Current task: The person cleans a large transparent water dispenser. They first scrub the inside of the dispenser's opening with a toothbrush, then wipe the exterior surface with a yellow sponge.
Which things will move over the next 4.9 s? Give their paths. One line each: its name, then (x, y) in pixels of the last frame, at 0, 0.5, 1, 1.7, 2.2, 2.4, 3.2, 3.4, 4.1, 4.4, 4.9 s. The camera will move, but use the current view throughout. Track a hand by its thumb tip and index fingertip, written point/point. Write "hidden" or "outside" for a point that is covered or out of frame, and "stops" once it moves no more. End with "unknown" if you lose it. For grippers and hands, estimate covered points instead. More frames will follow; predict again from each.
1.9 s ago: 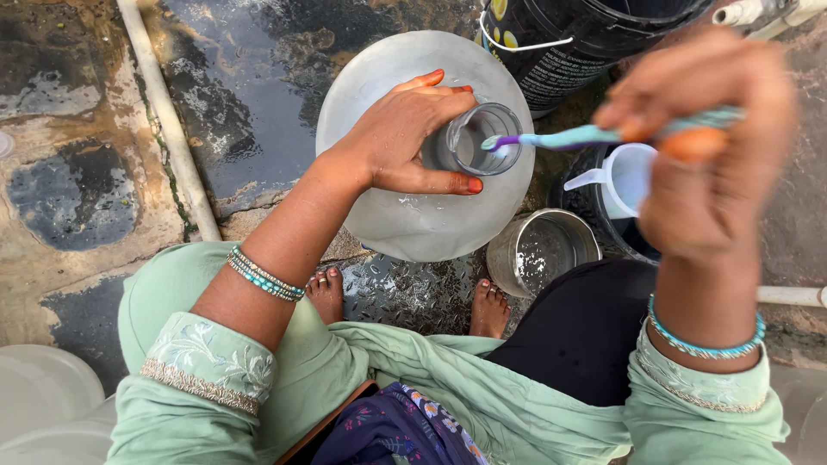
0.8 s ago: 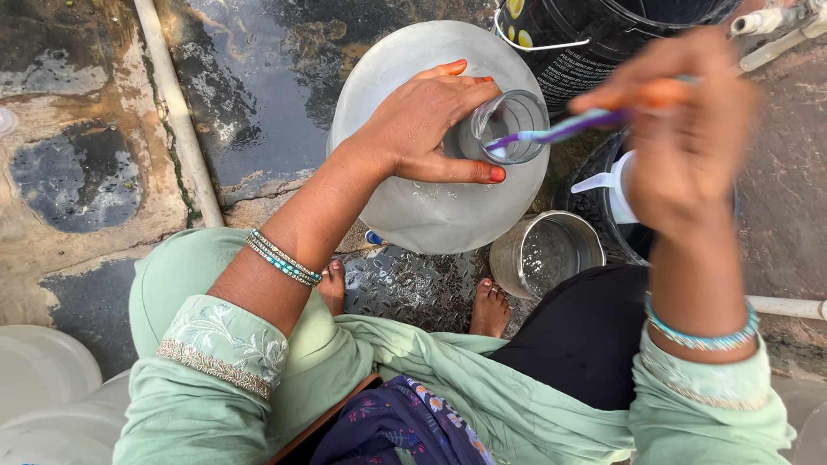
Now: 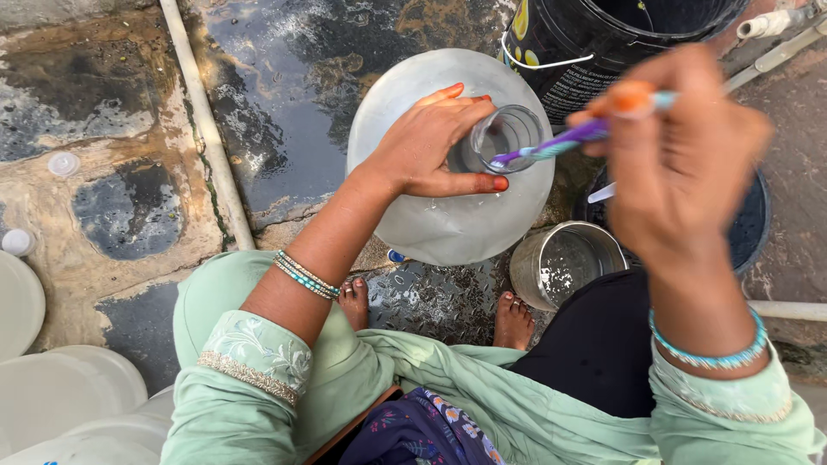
large transparent water dispenser: (451, 158) (453, 159) (453, 158) (431, 149) (438, 147) (434, 146) (441, 146) (435, 145) (437, 146) (435, 153) (444, 150)
purple and teal toothbrush: (581, 134) (606, 130) (601, 135) (581, 132) (553, 124) (512, 128) (540, 146) (500, 150) (572, 149) (510, 144) (526, 136)
left hand: (500, 192)/(490, 109) (507, 196)/(492, 117) (498, 186)/(501, 99) (461, 190)/(502, 121) (464, 183)/(496, 111) (464, 183)/(496, 117) (464, 185)/(497, 126) (463, 185)/(494, 118) (462, 186)/(495, 131) (465, 185)/(494, 127) (432, 225)/(482, 92)
right hand: (621, 91)/(604, 107) (680, 95)/(655, 112) (658, 82)/(635, 111) (633, 98)/(611, 117) (590, 73)/(582, 105) (521, 89)/(528, 108) (586, 126)/(569, 142) (522, 122)/(519, 140) (602, 115)/(576, 141) (546, 112)/(540, 130) (543, 104)/(537, 124)

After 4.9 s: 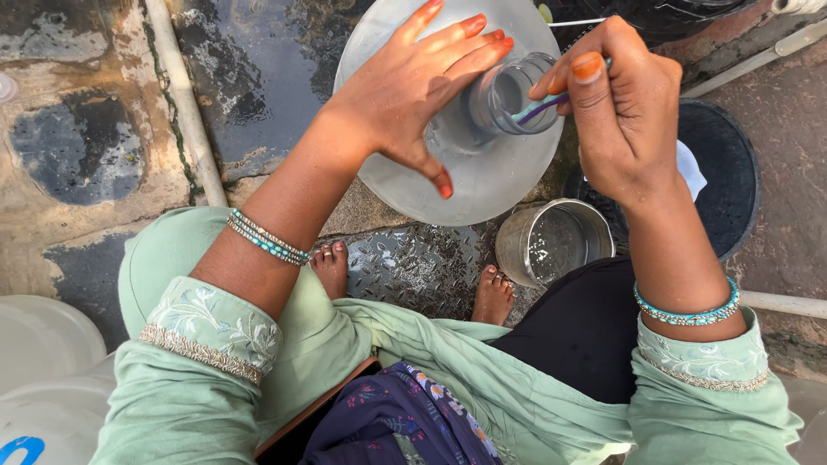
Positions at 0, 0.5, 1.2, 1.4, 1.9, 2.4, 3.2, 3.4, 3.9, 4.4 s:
large transparent water dispenser: (450, 110) (466, 101) (458, 96) (465, 97) (465, 101) (467, 99) (468, 109) (449, 95) (449, 136) (441, 133)
purple and teal toothbrush: (553, 99) (563, 97) (546, 78) (586, 61) (569, 78) (588, 76) (595, 97) (523, 62) (532, 133) (519, 136)
left hand: (429, 195)/(501, 43) (501, 156)/(508, 43) (493, 143)/(523, 39) (495, 145)/(526, 39) (497, 146)/(522, 49) (491, 145)/(522, 53) (491, 156)/(527, 75) (505, 125)/(500, 32) (478, 189)/(537, 113) (483, 184)/(543, 109)
right hand: (583, 61)/(565, 86) (588, 55)/(568, 80) (548, 46)/(544, 65) (629, 0)/(606, 47) (599, 21)/(584, 64) (641, 39)/(627, 73) (621, 47)/(613, 66) (535, 57)/(538, 41) (547, 112)/(537, 118) (520, 106)/(532, 126)

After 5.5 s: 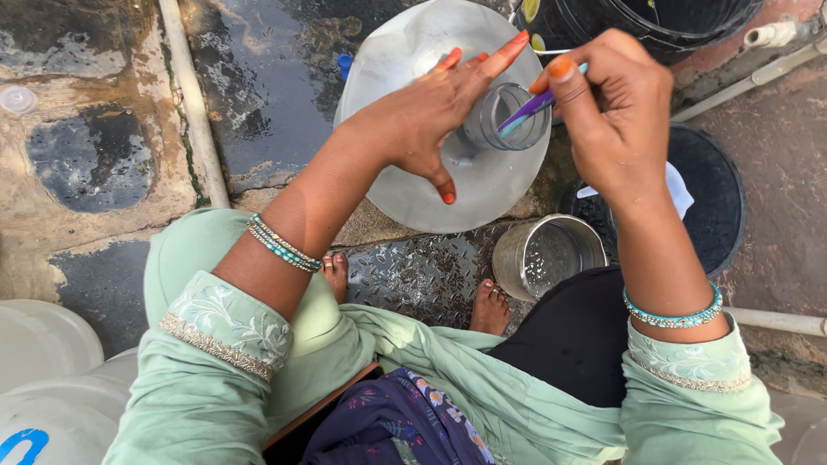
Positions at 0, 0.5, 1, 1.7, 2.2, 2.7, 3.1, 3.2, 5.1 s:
purple and teal toothbrush: (539, 101) (594, 86) (612, 103) (574, 103) (581, 123) (600, 139) (602, 135) (577, 127) (535, 269)
left hand: (442, 198)/(513, 41) (458, 168)/(502, 74) (467, 163)/(498, 75) (467, 166)/(502, 83) (472, 168)/(509, 89) (467, 173)/(507, 105) stops
right hand: (561, 65)/(552, 88) (673, 20)/(642, 68) (742, 49)/(691, 83) (638, 74)/(614, 104) (633, 85)/(610, 119) (689, 127)/(650, 161) (675, 113)/(645, 150) (632, 114)/(617, 143) (476, 200)/(486, 199)

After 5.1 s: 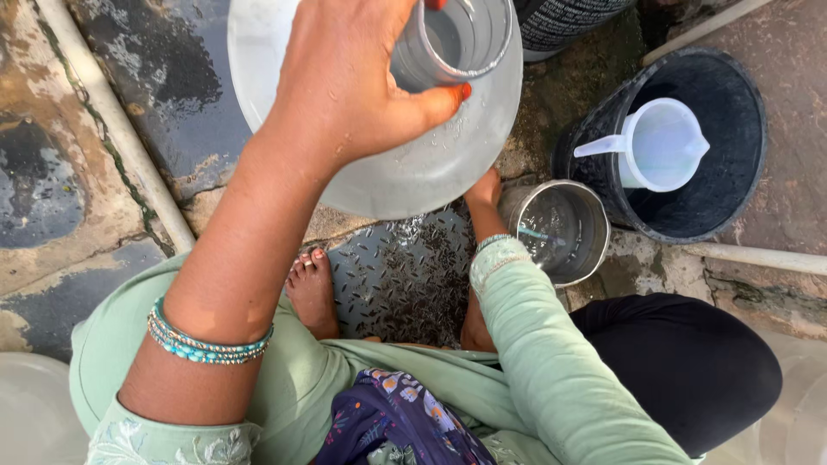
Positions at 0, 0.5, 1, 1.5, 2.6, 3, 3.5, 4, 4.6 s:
large transparent water dispenser: hidden (373, 104) (332, 144) (310, 146) (346, 136) (327, 136) (311, 130) (301, 122) (274, 114)
yellow sponge: hidden hidden (559, 63) (466, 43) (460, 134) (456, 126) (446, 112) (351, 177) (314, 65)
right hand: (462, 161)/(473, 157) (493, 120)/(485, 122) (616, 10)/(623, 1) (483, 72)/outside (460, 123)/(442, 49) (461, 137)/(454, 36) (427, 99)/(451, 41) (374, 257)/(378, 157) (308, 188)/(315, 60)

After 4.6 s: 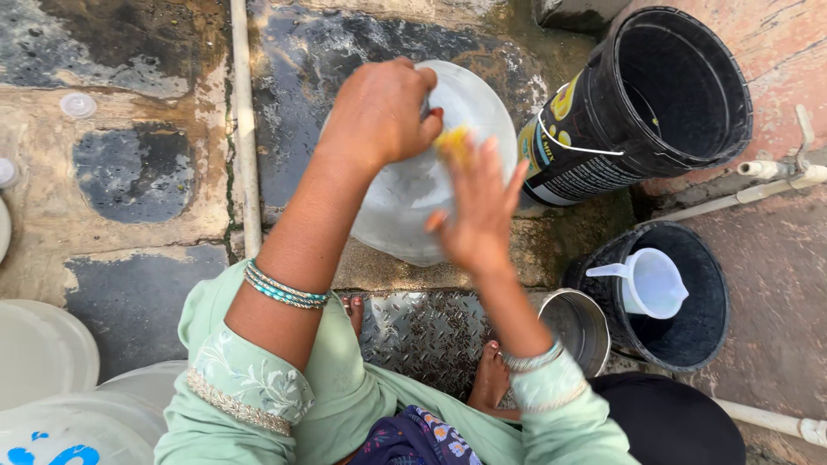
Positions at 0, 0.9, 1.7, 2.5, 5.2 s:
large transparent water dispenser: (420, 163) (433, 168) (427, 166) (444, 177) (440, 167)
yellow sponge: (454, 143) (514, 111) (508, 124) (504, 159) (523, 169)
left hand: (437, 113)/(419, 96) (432, 110)/(427, 96) (421, 123)/(403, 80) (391, 112)/(375, 91) (393, 88)/(372, 75)
right hand: (427, 210)/(448, 142) (556, 80)/(506, 102) (549, 151)/(509, 109) (548, 168)/(502, 149) (544, 210)/(525, 167)

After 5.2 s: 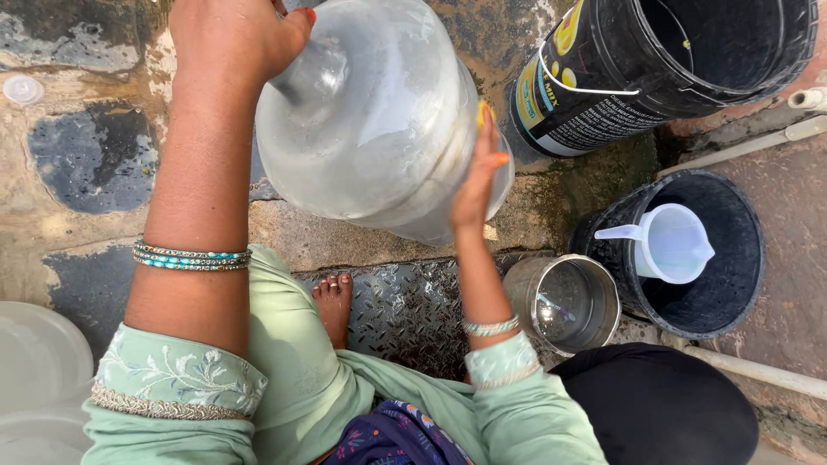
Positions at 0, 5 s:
right hand: (504, 165)/(489, 115) (505, 198)/(497, 197)

